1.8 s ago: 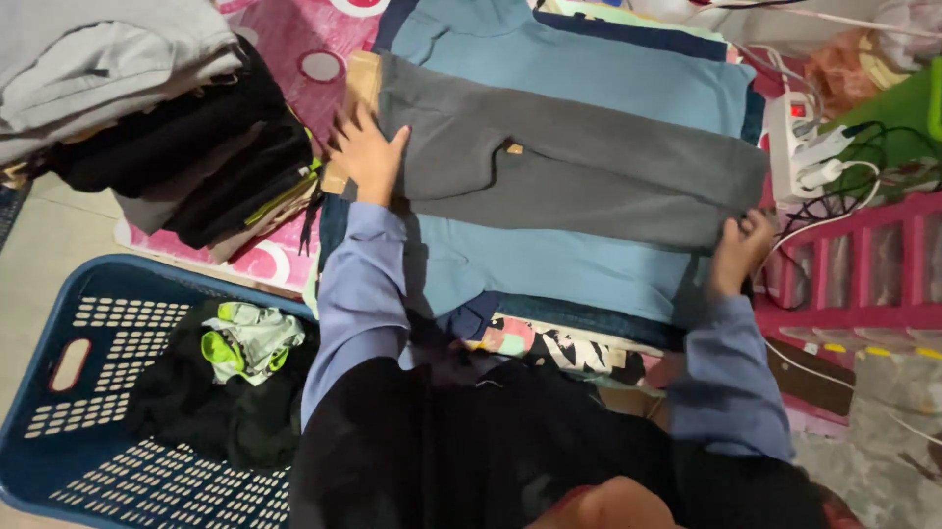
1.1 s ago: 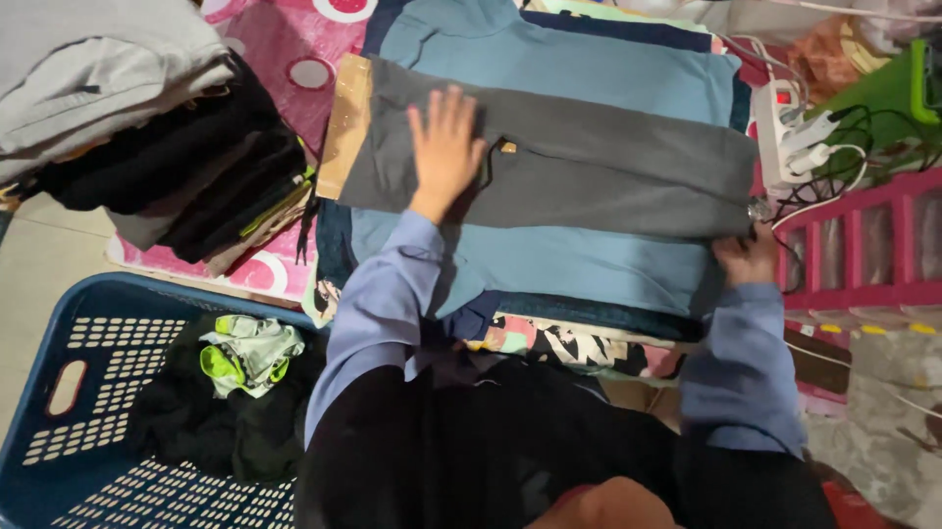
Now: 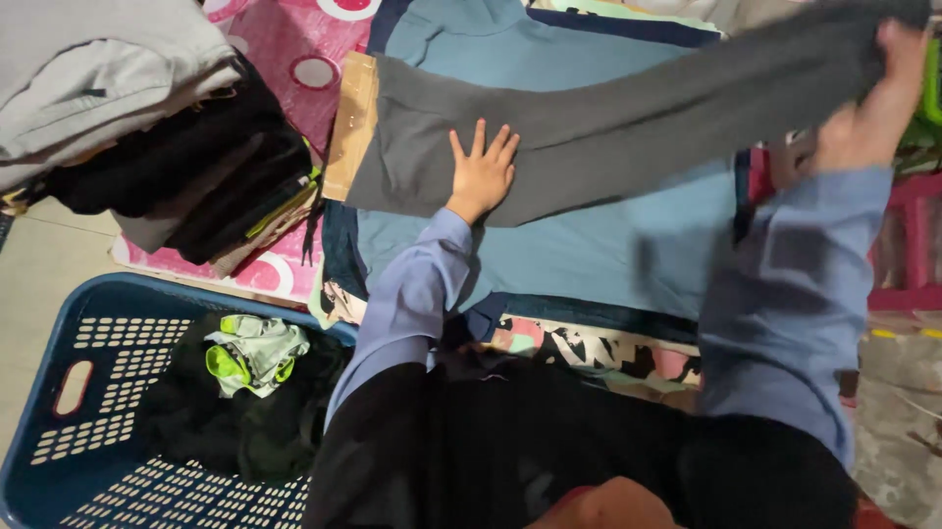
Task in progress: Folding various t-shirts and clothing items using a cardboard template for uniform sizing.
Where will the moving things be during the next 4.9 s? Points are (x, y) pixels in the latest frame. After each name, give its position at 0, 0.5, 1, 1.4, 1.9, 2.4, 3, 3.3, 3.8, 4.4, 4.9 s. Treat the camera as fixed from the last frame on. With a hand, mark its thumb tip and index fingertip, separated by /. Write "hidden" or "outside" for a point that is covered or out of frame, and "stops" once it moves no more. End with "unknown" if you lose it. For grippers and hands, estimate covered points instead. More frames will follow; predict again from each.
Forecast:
dark gray polo shirt: (589, 147) (414, 145) (425, 133) (423, 146) (447, 143) (571, 181) (568, 173) (568, 174) (561, 173) (563, 172) (564, 182)
printed cardboard template: (352, 126) (352, 126) (352, 126) (352, 126) (324, 166) (507, 120) stops
left hand: (513, 168)/(516, 132) (519, 171)/(514, 136) (516, 160)/(506, 137) (470, 232)/(460, 212) (412, 172)/(371, 168) (523, 185)/(493, 148) (555, 245)/(557, 206) (554, 242)/(555, 205) (515, 112)/(497, 113) (505, 105)/(491, 103) (521, 85)/(501, 64)
right hand: (877, 47)/(871, 13) (313, 5)/outside (370, 85)/(366, 54) (442, 126)/(429, 93) (494, 84)/(520, 82) (629, 236)/(647, 227) (623, 167)/(626, 163) (632, 155)/(633, 150) (622, 99)/(616, 106) (637, 94)/(636, 106) (624, 76)/(624, 64)

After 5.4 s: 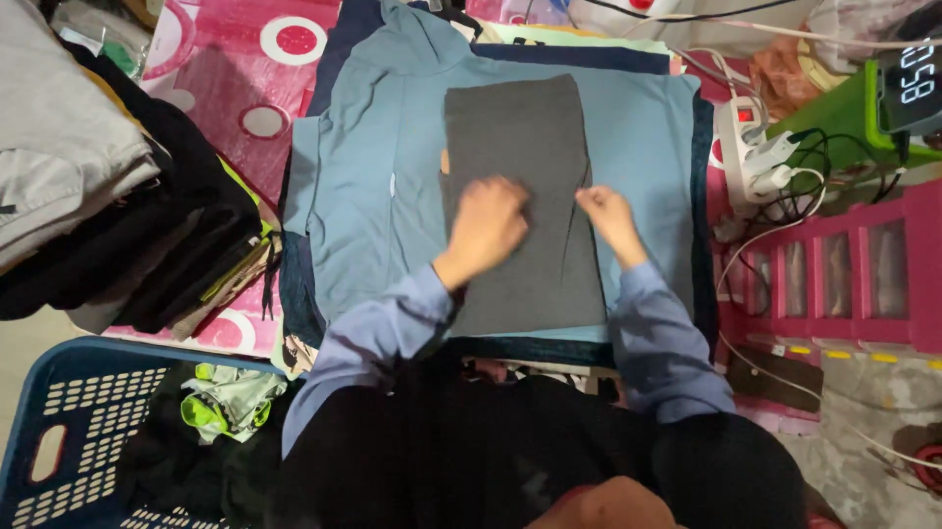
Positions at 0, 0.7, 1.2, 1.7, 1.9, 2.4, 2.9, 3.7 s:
dark gray polo shirt: (523, 206) (525, 201) (533, 225) (545, 236) (535, 247) (532, 236) (537, 228) (494, 174)
printed cardboard template: (445, 162) hidden hidden hidden hidden hidden hidden (431, 241)
left hand: (517, 223)/(521, 191) (455, 158)/(446, 134) (467, 172)/(482, 158) (485, 151)/(493, 141) (466, 171)/(474, 164) (454, 143)/(458, 144) (478, 138)/(459, 139) (420, 258)/(413, 240)
right hand: (584, 187)/(586, 193) (585, 132)/(585, 143) (593, 168)/(572, 137) (603, 145)/(595, 145) (588, 167)/(577, 163) (593, 143)/(581, 141) (583, 132)/(583, 131) (566, 258)/(541, 235)

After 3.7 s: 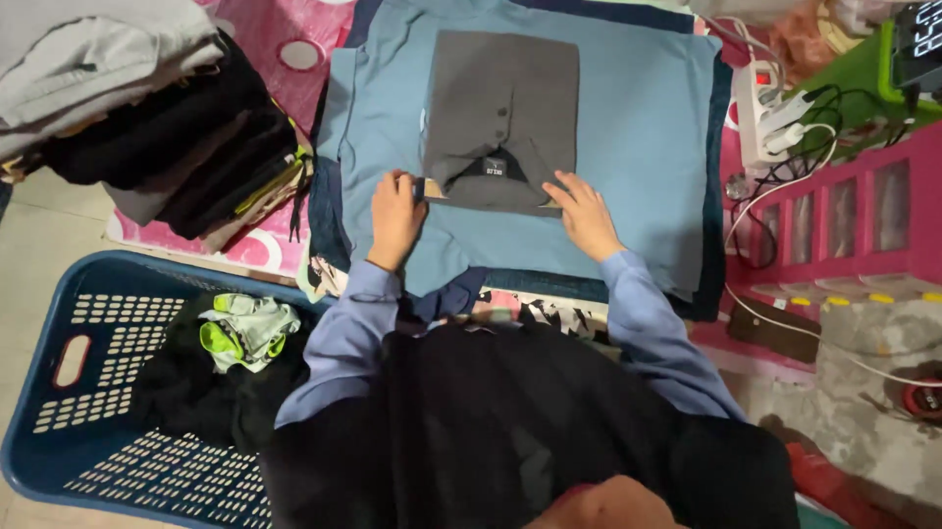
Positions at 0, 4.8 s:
dark gray polo shirt: (500, 121) outside
left hand: (422, 204)/(417, 184) (222, 139)/(154, 54)
right hand: (568, 213)/(544, 188) outside

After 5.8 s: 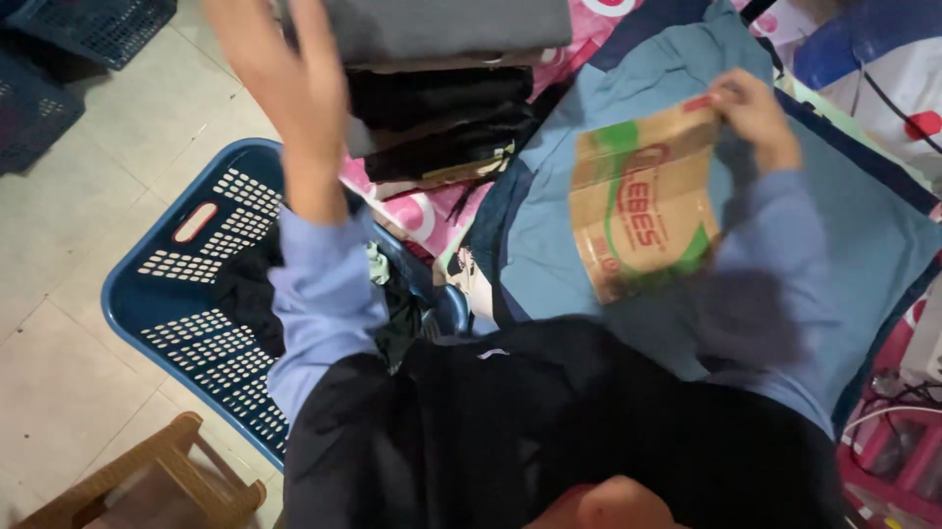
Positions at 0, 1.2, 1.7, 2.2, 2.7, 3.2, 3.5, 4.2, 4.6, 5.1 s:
printed cardboard template: (648, 198) (623, 177) (624, 174) (625, 171) (622, 166) (614, 171) (601, 168) (586, 167) (586, 155) (599, 158)
light blue t-shirt: (721, 242) (721, 242) (721, 242) (721, 242) (721, 242) (721, 242) (712, 246) (739, 249) (731, 239) (725, 236)
right hand: (708, 100)/(713, 95) (597, 177)/(597, 144) (597, 178)/(596, 145) (599, 175)/(599, 144) (597, 171)/(597, 140) (602, 171)/(603, 138) (590, 211)/(580, 156) (582, 216)/(570, 161) (592, 179)/(601, 159) (592, 184)/(603, 139)

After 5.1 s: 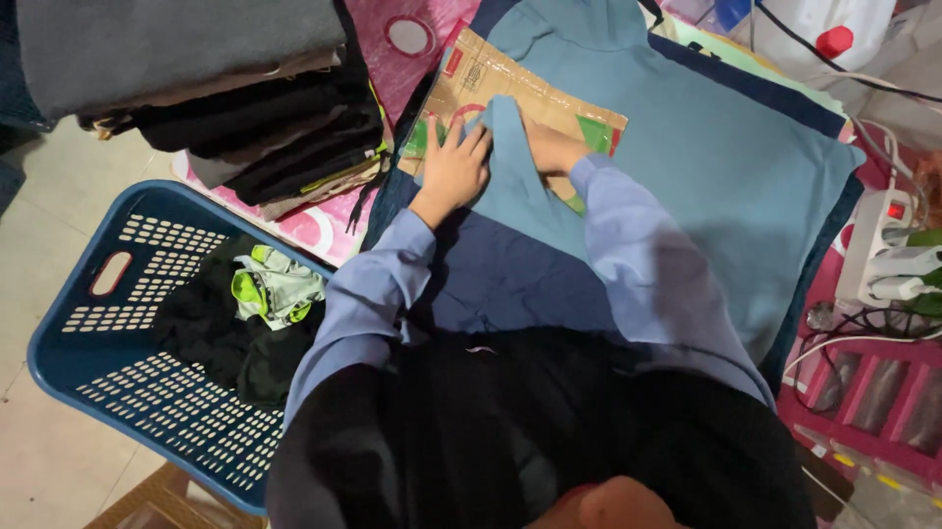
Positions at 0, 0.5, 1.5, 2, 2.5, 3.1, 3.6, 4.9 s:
light blue t-shirt: (648, 176) (654, 178) (651, 190) (655, 189) (666, 190) (658, 179) (662, 161) (642, 180)
left hand: (487, 166)/(490, 132) (508, 147)/(500, 116) (501, 154)/(496, 123) (501, 152)/(497, 119) (504, 150)/(500, 117) (505, 149)/(499, 119) (506, 144)/(504, 109) (510, 124)/(514, 93)
right hand: (498, 148)/(502, 100) (530, 146)/(524, 122) (798, 286)/(800, 285) (823, 298)/(820, 298) (682, 271)/(685, 259) (730, 227)/(749, 232) (559, 159)/(559, 133) (558, 202)/(545, 187)

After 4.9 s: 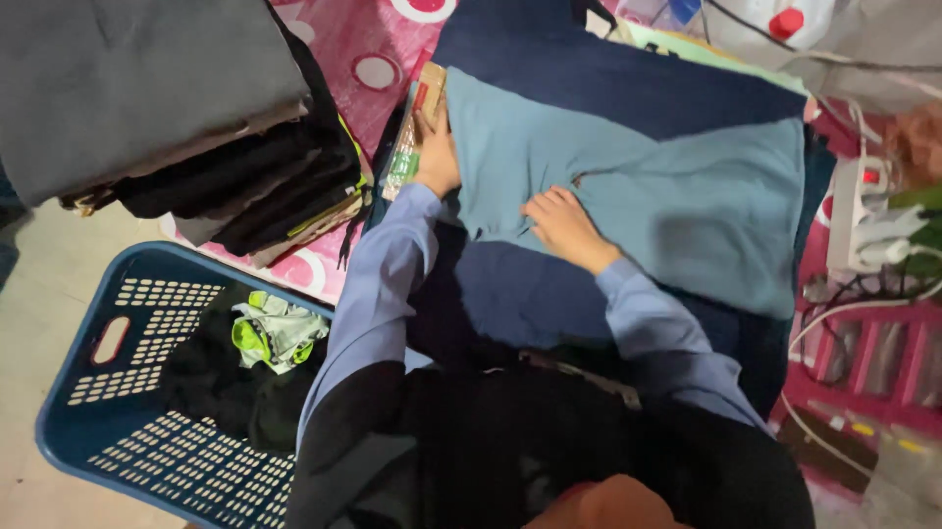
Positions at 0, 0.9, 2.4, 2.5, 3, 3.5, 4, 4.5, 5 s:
light blue t-shirt: (618, 191) (621, 207) (617, 192) (617, 187) (616, 188) (600, 191) (605, 200) (591, 192) (583, 190)
left hand: (481, 152)/(480, 120) (492, 228)/(480, 215) (482, 139)/(474, 153) (480, 136)/(470, 149) (480, 180)/(475, 154) (533, 183)/(533, 150) (581, 172)/(584, 142) (570, 172)/(576, 160) (579, 176)/(579, 160)
right hand: (537, 225)/(522, 213) (547, 217)/(551, 197) (551, 177)/(560, 175) (556, 172)/(561, 168) (543, 199)/(544, 181) (655, 168)/(646, 153) (786, 224)/(790, 228) (800, 201)/(809, 194) (768, 206)/(794, 184)

